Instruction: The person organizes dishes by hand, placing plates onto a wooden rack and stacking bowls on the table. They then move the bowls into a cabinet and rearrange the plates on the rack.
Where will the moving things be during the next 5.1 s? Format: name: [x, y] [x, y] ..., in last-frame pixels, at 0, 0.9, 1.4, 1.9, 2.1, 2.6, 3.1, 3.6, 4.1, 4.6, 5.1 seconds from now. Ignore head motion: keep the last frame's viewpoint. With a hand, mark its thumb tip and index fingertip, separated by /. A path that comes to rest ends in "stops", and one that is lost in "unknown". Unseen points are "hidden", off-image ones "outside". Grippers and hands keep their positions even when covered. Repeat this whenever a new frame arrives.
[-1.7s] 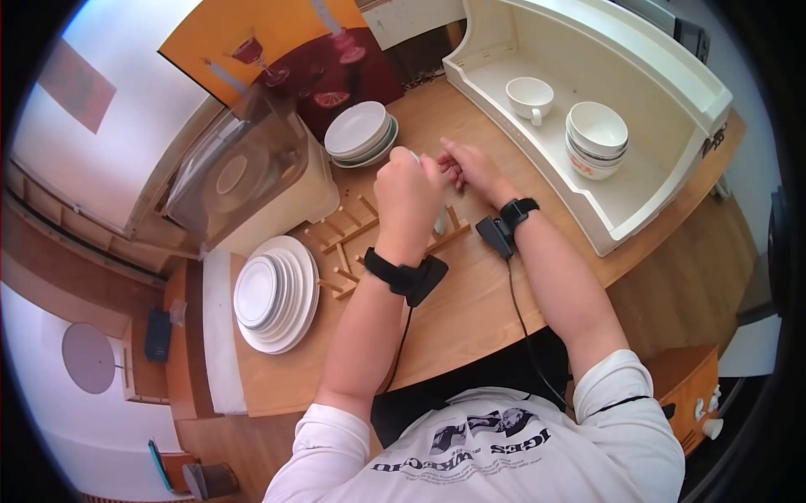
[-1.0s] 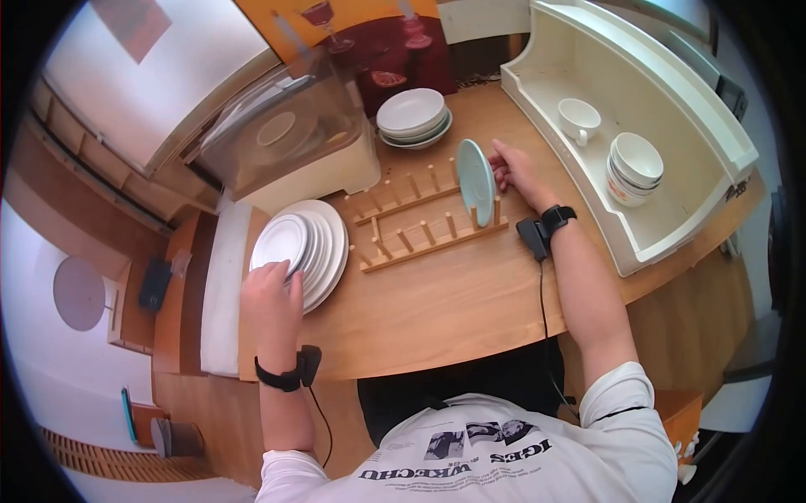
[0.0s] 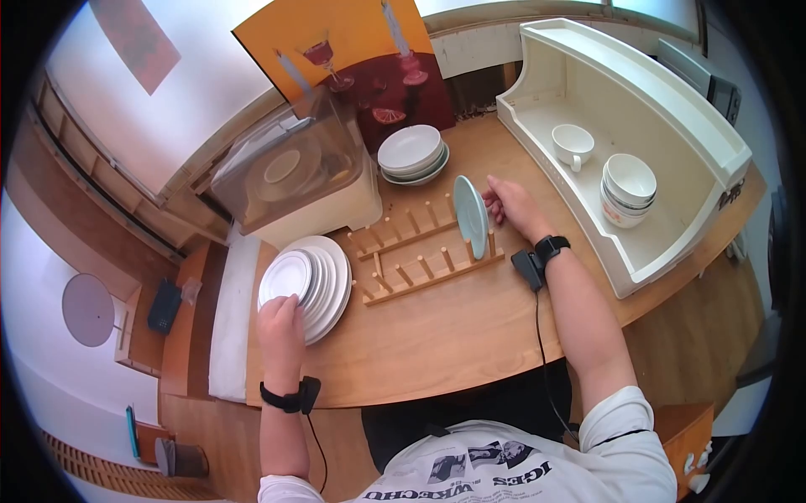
small white saucer: [285, 279] [282, 276] [321, 249] [439, 214] [453, 229] stops
gray-rimmed plate: hidden [299, 282] [299, 282] [299, 282] [299, 282] [299, 282] [299, 282] [297, 278] [371, 231] [429, 236] [430, 229]
left hand: [298, 310]/[295, 299] [284, 304]/[287, 294] [293, 231]/[295, 238] [420, 183]/[414, 190] [441, 196]/[433, 204] [445, 210]/[429, 228] [308, 307]/[302, 301] [302, 298]/[300, 296] [334, 198]/[332, 202] [421, 198]/[414, 206] [435, 206]/[421, 219]

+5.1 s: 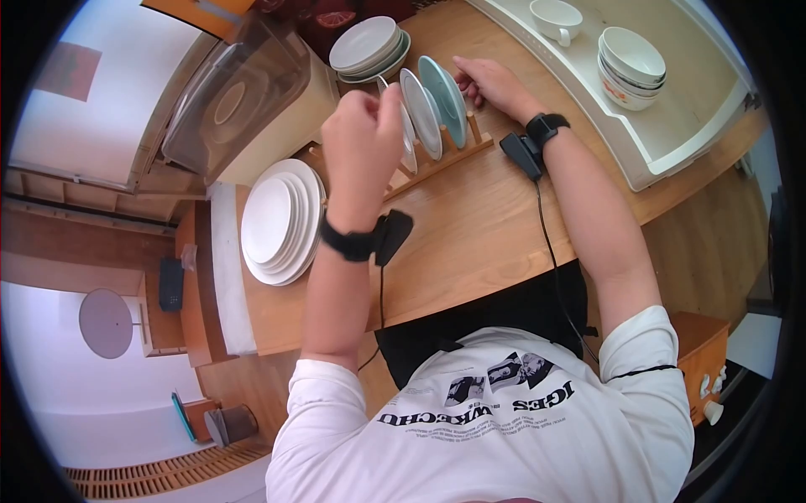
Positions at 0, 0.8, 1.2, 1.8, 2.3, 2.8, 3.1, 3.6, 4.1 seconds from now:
white plate: [267, 219] [261, 223] [257, 205] [337, 129] [367, 139] stops
white plate: hidden hidden [252, 228] [252, 228] [252, 228] [252, 228] [252, 228] [244, 230] [234, 204]
left hand: [392, 94]/[379, 113] [285, 248]/[280, 242] [248, 216]/[245, 218] [296, 97]/[302, 109] [355, 102]/[350, 115] [348, 129]/[343, 144] [289, 224]/[279, 223] [283, 246]/[281, 244] [215, 181]/[223, 186]

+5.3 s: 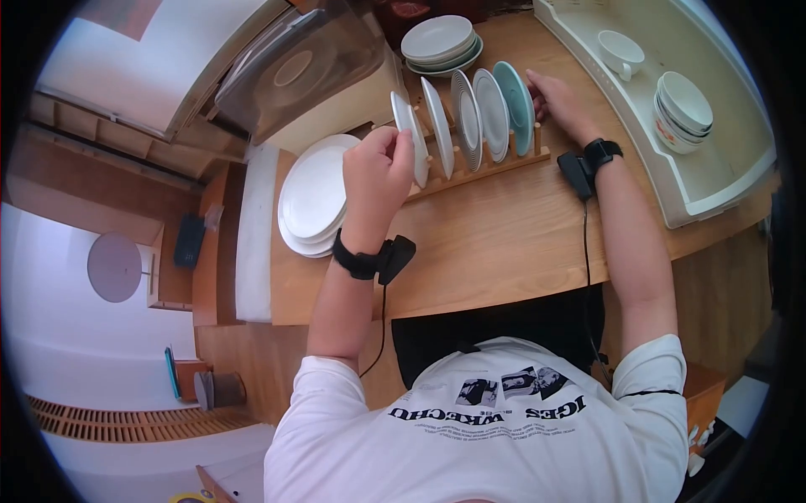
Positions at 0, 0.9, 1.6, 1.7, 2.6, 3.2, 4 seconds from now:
white plate: [315, 191] [313, 191] [304, 181] [293, 180] [379, 142] stops
left hand: [406, 133]/[405, 143] [335, 222]/[330, 216] [289, 190]/[287, 190] [272, 176]/[270, 177] [356, 103]/[355, 96] [358, 143]/[371, 154] [359, 154]/[370, 136]
right hand: [528, 71]/[522, 94] [529, 69]/[523, 92] [529, 70]/[522, 94] [529, 70]/[523, 94] [528, 70]/[522, 94] [528, 71]/[524, 95] [471, 56]/[464, 48]

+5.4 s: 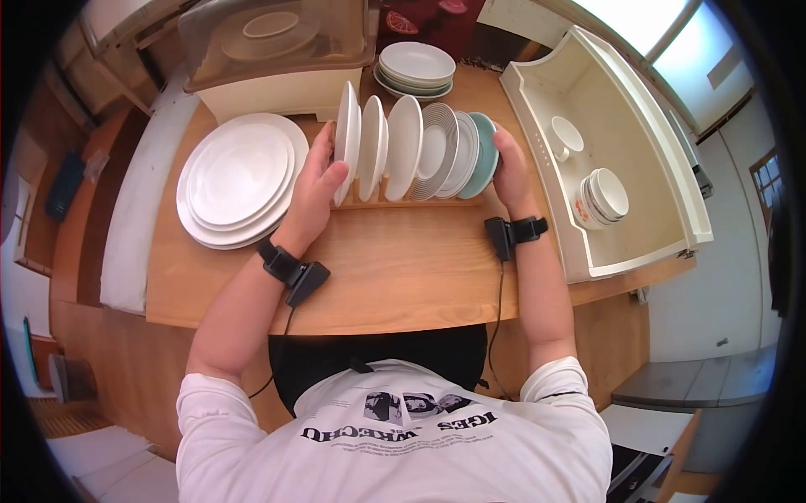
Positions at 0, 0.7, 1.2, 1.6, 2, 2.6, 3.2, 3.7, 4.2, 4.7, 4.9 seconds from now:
white plate: [346, 141] [346, 141] [346, 141] [346, 141] [346, 141] [346, 141] [359, 137] [326, 121] [242, 152] [247, 162] [251, 162]
left hand: [342, 158]/[334, 122] [343, 164]/[331, 125] [345, 164]/[328, 122] [325, 145]/[325, 129] [331, 148]/[329, 128] [343, 152]/[337, 126] [361, 158]/[347, 153] [292, 95]/[280, 116] [243, 180]/[231, 197] [253, 199]/[241, 209] [256, 203]/[242, 212]
right hand: [497, 130]/[476, 118] [502, 130]/[487, 115] [338, 128]/[370, 135] [358, 106]/[388, 133] [477, 105]/[496, 124] [498, 130]/[494, 143] [490, 135]/[487, 144] stops

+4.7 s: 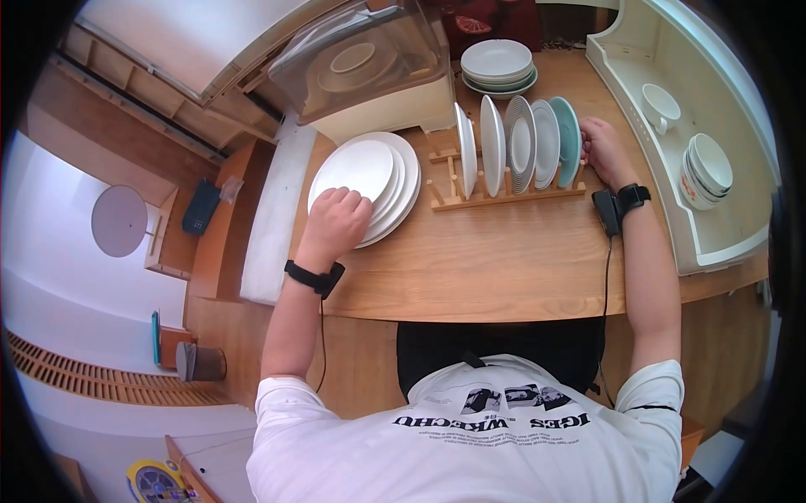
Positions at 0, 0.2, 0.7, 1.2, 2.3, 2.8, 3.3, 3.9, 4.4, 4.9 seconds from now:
white plate: [492, 146] [492, 146] [492, 146] [492, 146] [492, 146] [492, 146] [495, 135] [365, 120] [347, 172] [348, 178]
white plate: [466, 150] [466, 150] [466, 150] [462, 153] [348, 179] [353, 177] [361, 183] [361, 183] hidden hidden
left hand: [368, 207]/[358, 215] [371, 210]/[359, 218] [404, 193]/[393, 196] [462, 142]/[451, 151] [352, 206]/[349, 203] [368, 207]/[362, 207] [513, 162]/[499, 155] [337, 138]/[338, 131] [342, 202]/[343, 195] [350, 212]/[350, 205]

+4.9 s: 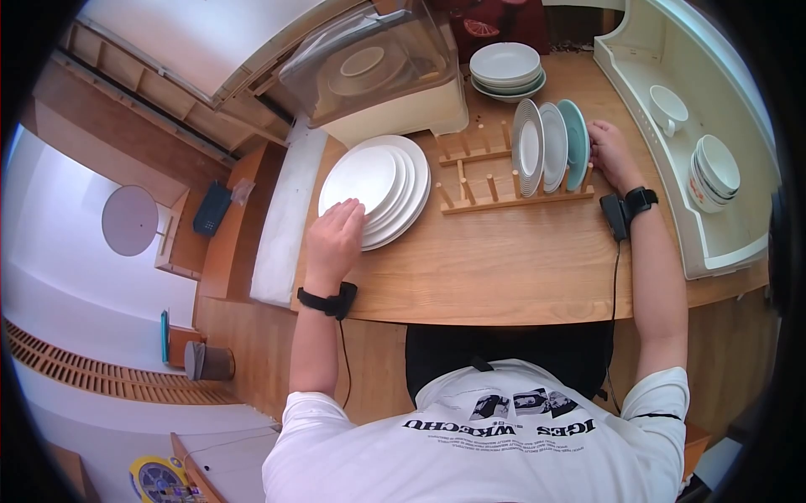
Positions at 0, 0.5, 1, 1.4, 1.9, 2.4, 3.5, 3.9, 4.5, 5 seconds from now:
small white saucer: [553, 147] [553, 147] [553, 147] [553, 147] [553, 147] [553, 147] [553, 147] [555, 132] [485, 112] [354, 166]
gray-rimmed plate: [528, 147] [528, 147] [528, 147] [530, 130] [374, 138] [362, 178] [385, 184] stops
white plate: [358, 181] [362, 180] [377, 183] [377, 183] [377, 183] [377, 183] hidden hidden hidden hidden
left hand: [360, 215]/[359, 207] [364, 215]/[362, 206] [491, 195]/[475, 177] [538, 145]/[522, 148] [357, 171]/[356, 162] [351, 205]/[356, 195] [537, 173]/[522, 162] [568, 136]/[555, 147] [455, 105]/[458, 109] [350, 188]/[352, 183]

